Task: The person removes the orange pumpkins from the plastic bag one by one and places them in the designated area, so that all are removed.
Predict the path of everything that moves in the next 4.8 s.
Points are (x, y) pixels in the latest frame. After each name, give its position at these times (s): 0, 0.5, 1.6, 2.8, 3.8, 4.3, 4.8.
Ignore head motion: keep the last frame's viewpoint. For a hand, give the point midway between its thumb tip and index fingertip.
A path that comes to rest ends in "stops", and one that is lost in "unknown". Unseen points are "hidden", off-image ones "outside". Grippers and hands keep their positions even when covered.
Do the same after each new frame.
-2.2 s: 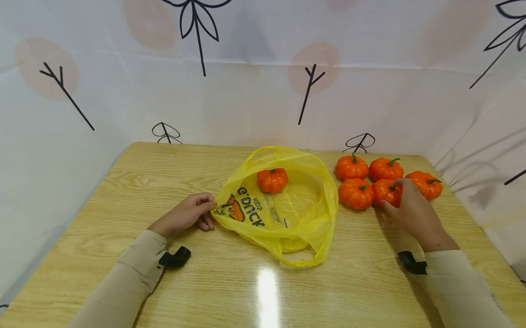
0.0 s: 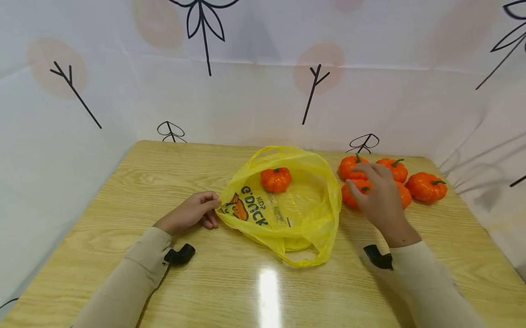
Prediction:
right hand: (358, 177) (340, 175) (311, 178) (284, 174) (282, 172) (279, 179) (276, 191)

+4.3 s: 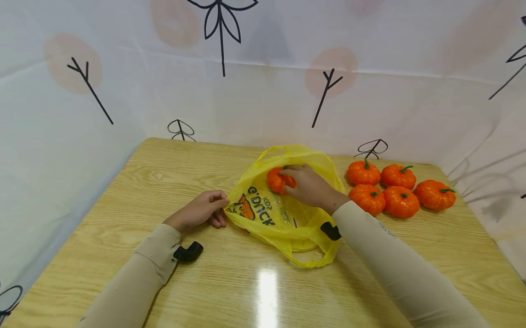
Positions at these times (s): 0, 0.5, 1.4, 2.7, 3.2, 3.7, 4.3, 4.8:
small orange pumpkin: (281, 180) (279, 189) (281, 198) (314, 203) (330, 209) (341, 211) (350, 211) (354, 214)
right hand: (288, 181) (285, 192) (288, 207) (324, 213) (340, 218) (351, 219) (358, 220) (361, 223)

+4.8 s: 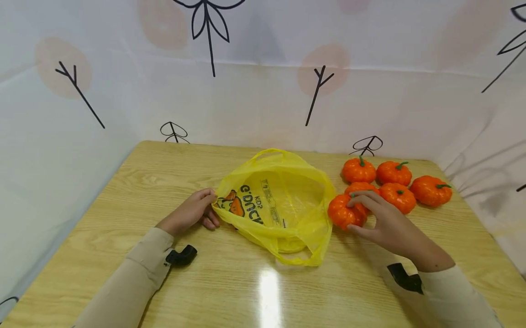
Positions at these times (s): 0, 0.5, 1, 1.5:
small orange pumpkin: (348, 212) (349, 212) (353, 210) (357, 207)
small orange pumpkin: (397, 199) (397, 199) (405, 198) (414, 202)
small orange pumpkin: (362, 192) (362, 192) (369, 191) (378, 190)
right hand: (355, 221) (356, 220) (360, 217) (364, 214)

